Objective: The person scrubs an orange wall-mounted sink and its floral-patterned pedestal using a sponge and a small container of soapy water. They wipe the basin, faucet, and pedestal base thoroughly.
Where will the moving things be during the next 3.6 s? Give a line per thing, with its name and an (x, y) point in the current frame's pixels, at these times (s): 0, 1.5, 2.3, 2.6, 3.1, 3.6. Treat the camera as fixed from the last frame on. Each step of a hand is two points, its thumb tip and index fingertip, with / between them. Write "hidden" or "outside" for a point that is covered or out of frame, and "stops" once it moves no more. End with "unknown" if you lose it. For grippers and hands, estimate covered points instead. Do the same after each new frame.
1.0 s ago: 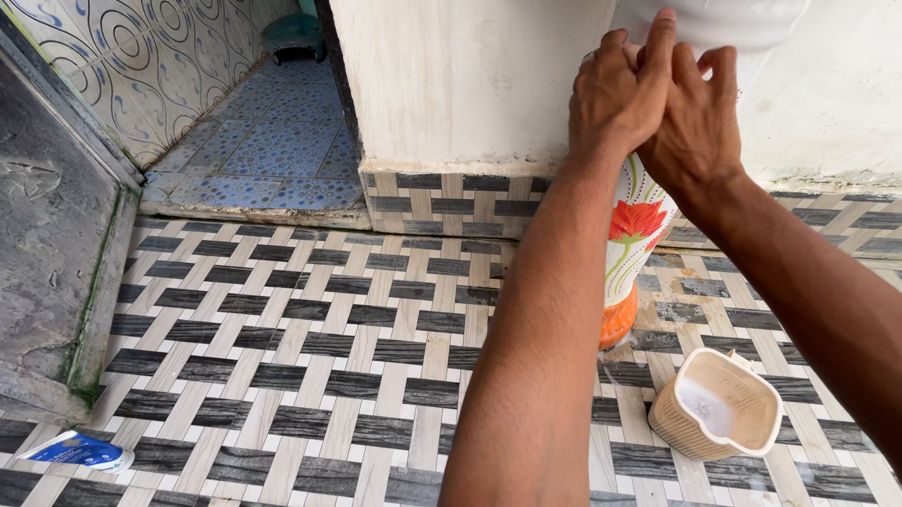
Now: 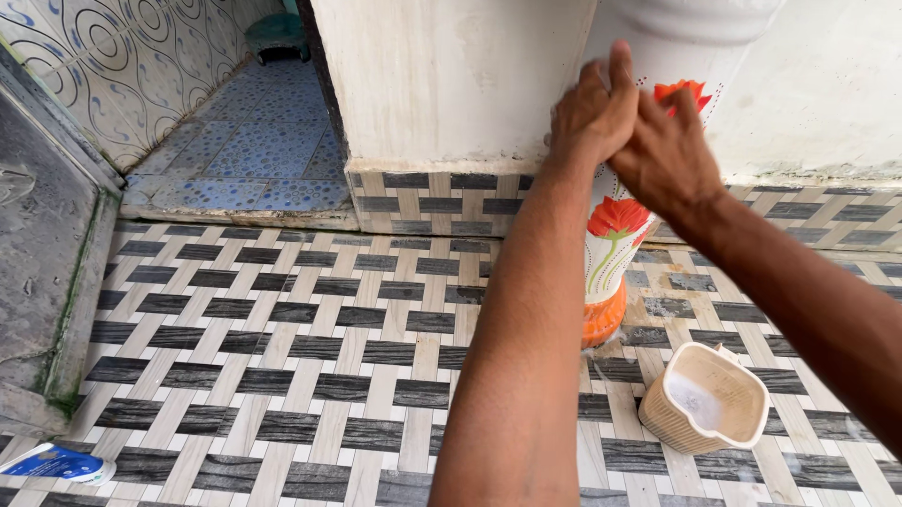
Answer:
small pale sponge: hidden (647, 47) (583, 201) (613, 110) (599, 106) hidden
left hand: (624, 48)/(592, 65) (631, 29)/(623, 41) (586, 218)/(582, 197) (618, 128)/(615, 102) (588, 117)/(595, 110) (545, 202)/(550, 168)
right hand: (623, 151)/(605, 129) (675, 85)/(656, 63) (615, 221)/(596, 202) (646, 127)/(636, 113) (634, 127)/(618, 109) (590, 204)/(589, 198)

